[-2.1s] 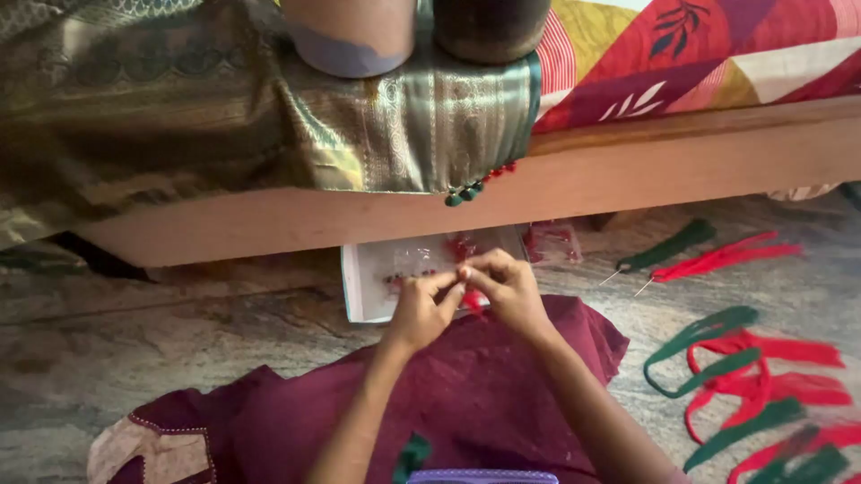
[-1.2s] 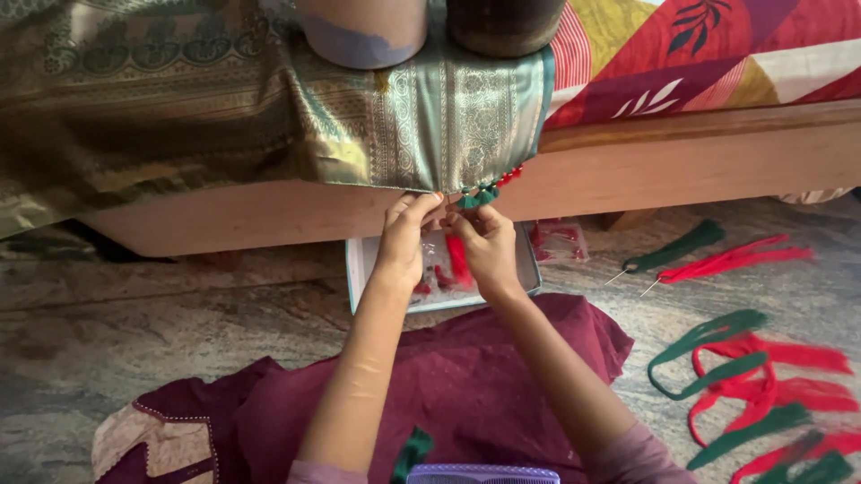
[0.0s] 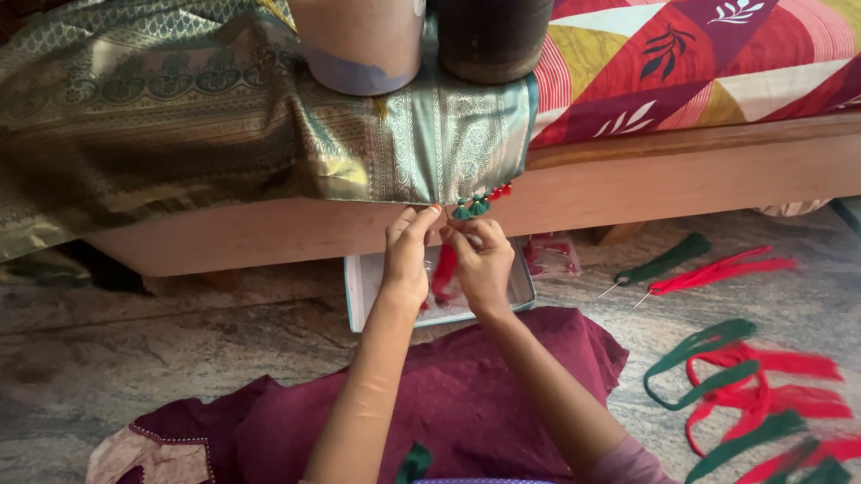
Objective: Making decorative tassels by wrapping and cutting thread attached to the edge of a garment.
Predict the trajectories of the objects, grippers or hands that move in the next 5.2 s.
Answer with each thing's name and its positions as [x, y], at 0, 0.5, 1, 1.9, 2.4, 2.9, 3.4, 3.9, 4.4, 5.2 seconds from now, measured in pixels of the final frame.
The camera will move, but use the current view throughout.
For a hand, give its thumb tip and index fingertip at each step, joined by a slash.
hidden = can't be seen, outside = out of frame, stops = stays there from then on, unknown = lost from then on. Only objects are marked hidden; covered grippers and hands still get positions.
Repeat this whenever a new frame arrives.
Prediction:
red thread bundle with needle: [445, 263] [453, 242] [464, 256] [451, 236] [451, 216] [458, 176] [459, 168] [452, 254] [453, 238] [450, 259]
left hand: [432, 209]/[437, 213] [438, 215]/[423, 211] [457, 201]/[461, 188] [441, 198]/[456, 190] [432, 199]/[455, 195] [432, 206]/[455, 199] [449, 216]/[452, 201] [446, 218]/[429, 227] [447, 228]/[430, 238] [451, 217]/[457, 229]
right hand: [448, 231]/[452, 227] [456, 206]/[456, 200] [455, 199]/[455, 193] [455, 162]/[447, 156] [471, 113]/[469, 111] [484, 57]/[483, 62] [488, 60]/[486, 63] [470, 297]/[460, 294] [470, 210]/[448, 234] [454, 233]/[442, 238]

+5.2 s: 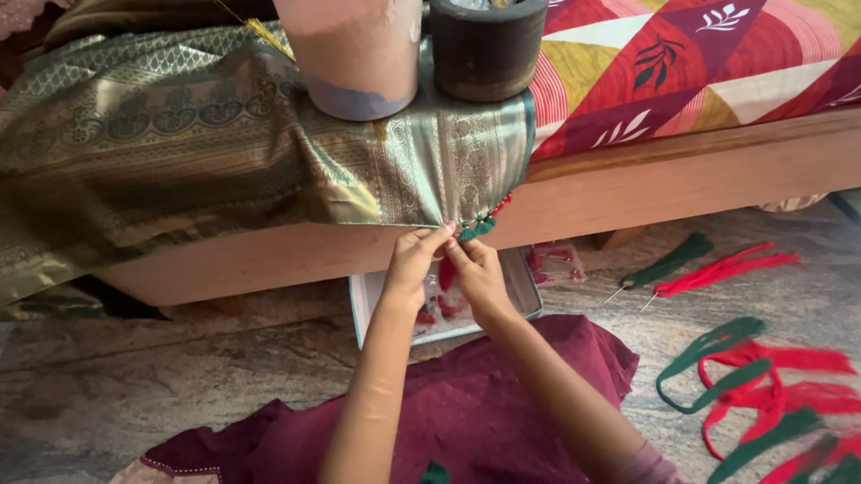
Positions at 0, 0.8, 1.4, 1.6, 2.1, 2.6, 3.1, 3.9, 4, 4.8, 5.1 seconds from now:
purple plastic comb: hidden [503, 372] [534, 262] [545, 239] [550, 287] [541, 288] [538, 457] stops
right hand: [450, 241]/[438, 247] [525, 378]/[502, 363] [527, 262]/[508, 247] [534, 246]/[512, 229] [528, 267]/[517, 251] [515, 268]/[500, 259] [488, 314]/[484, 303] [456, 251]/[448, 266] [456, 252]/[448, 264] [407, 144]/[402, 140] [415, 151]/[410, 151]

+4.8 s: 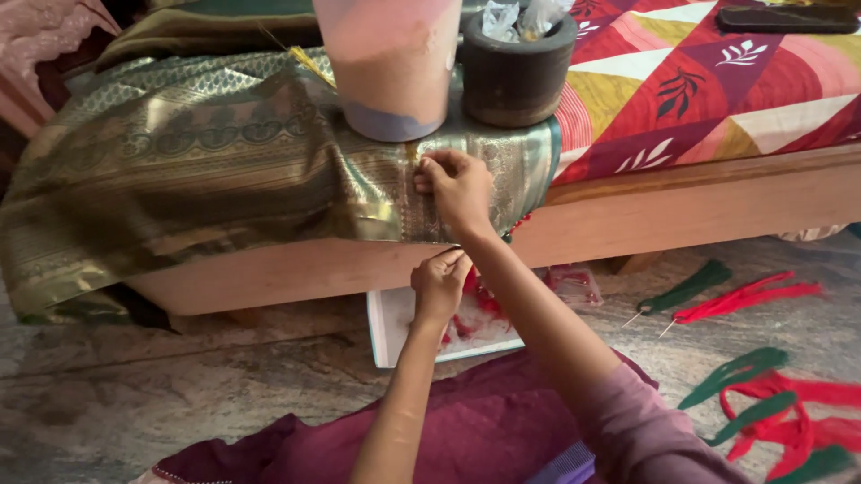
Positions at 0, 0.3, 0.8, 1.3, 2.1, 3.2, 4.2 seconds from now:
thin gold thread strand: [412, 152] [419, 157] [421, 159] [421, 157] [416, 152] [430, 181] [411, 159]
left hand: [467, 253]/[470, 255] [468, 252]/[469, 251] [466, 250]/[465, 245] [466, 249]/[467, 245] [460, 241]/[460, 237] stops
right hand: [427, 159]/[422, 155] [434, 166]/[429, 166] [430, 175]/[428, 176] [427, 161]/[422, 159] [428, 153]/[422, 155] [440, 177]/[430, 182] [417, 173]/[413, 175]

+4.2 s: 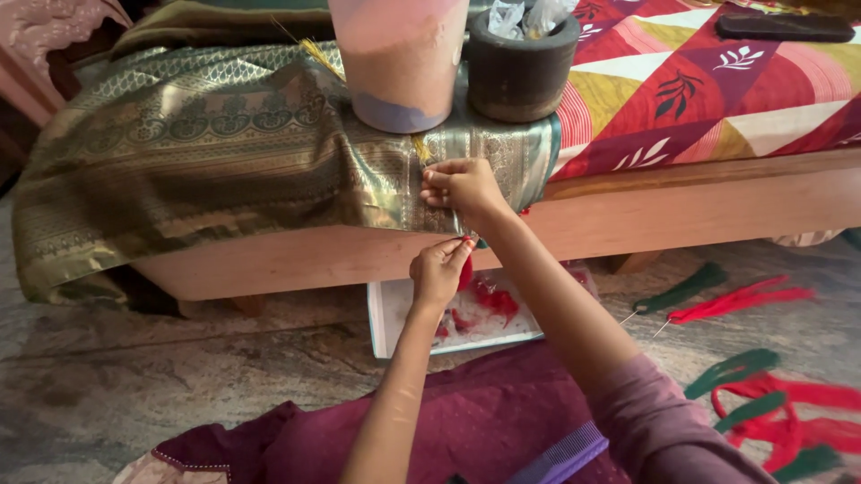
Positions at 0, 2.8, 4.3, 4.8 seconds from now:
thin gold thread strand: [424, 159] hidden [466, 230] [470, 233]
left hand: [469, 243]/[471, 240] [459, 230]/[459, 229] [456, 230]/[463, 227] [467, 236]/[476, 236]
right hand: [429, 173]/[425, 175] outside [472, 228]/[470, 226] [483, 228]/[476, 226]

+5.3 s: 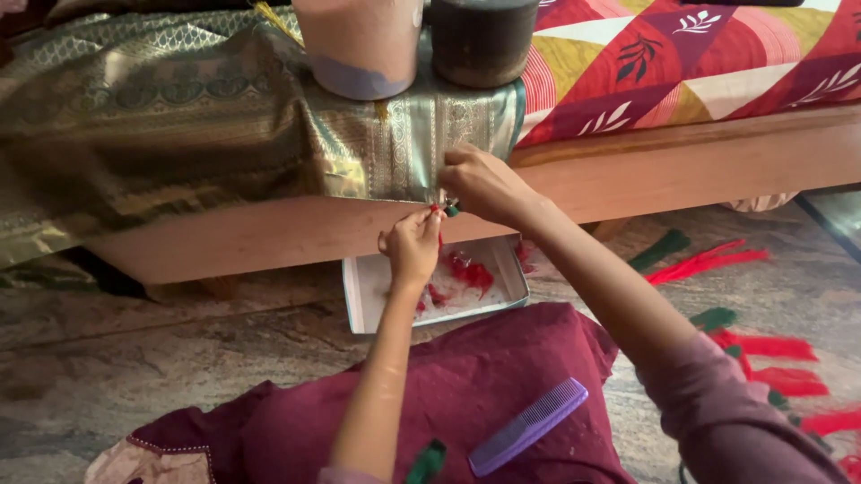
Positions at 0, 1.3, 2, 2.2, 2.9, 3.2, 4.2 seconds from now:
right hand: [452, 186]/[451, 188] [466, 215]/[459, 207] [430, 199]/[427, 197] [463, 207]/[459, 201] [479, 205]/[475, 201] [467, 195]/[454, 193] [446, 217]/[442, 208]

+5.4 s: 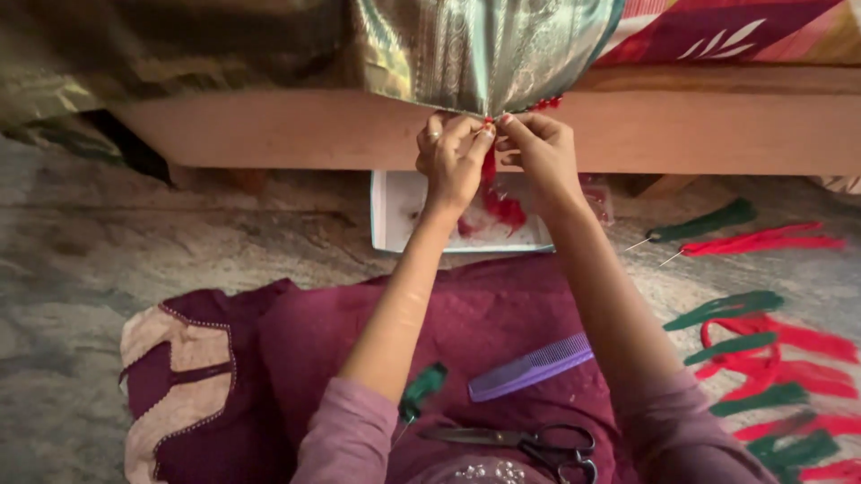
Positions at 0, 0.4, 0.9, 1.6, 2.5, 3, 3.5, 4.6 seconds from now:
thin gold thread strand: [494, 124] [502, 115] [500, 115] [497, 118] [497, 114] [505, 118] [496, 106] [500, 116]
left hand: [488, 131]/[483, 131] [506, 129]/[489, 119] [492, 107]/[491, 113] [492, 108]/[488, 108] [482, 102]/[476, 106] [496, 122]/[495, 119] [489, 105]/[486, 106] [493, 113]/[483, 115]
right hand: [502, 118]/[498, 124] [510, 113]/[506, 114] [513, 112]/[506, 114] [508, 113]/[510, 108] [513, 119]/[513, 119] [516, 116]/[516, 118] [506, 112]/[506, 104] [506, 123]/[509, 122]

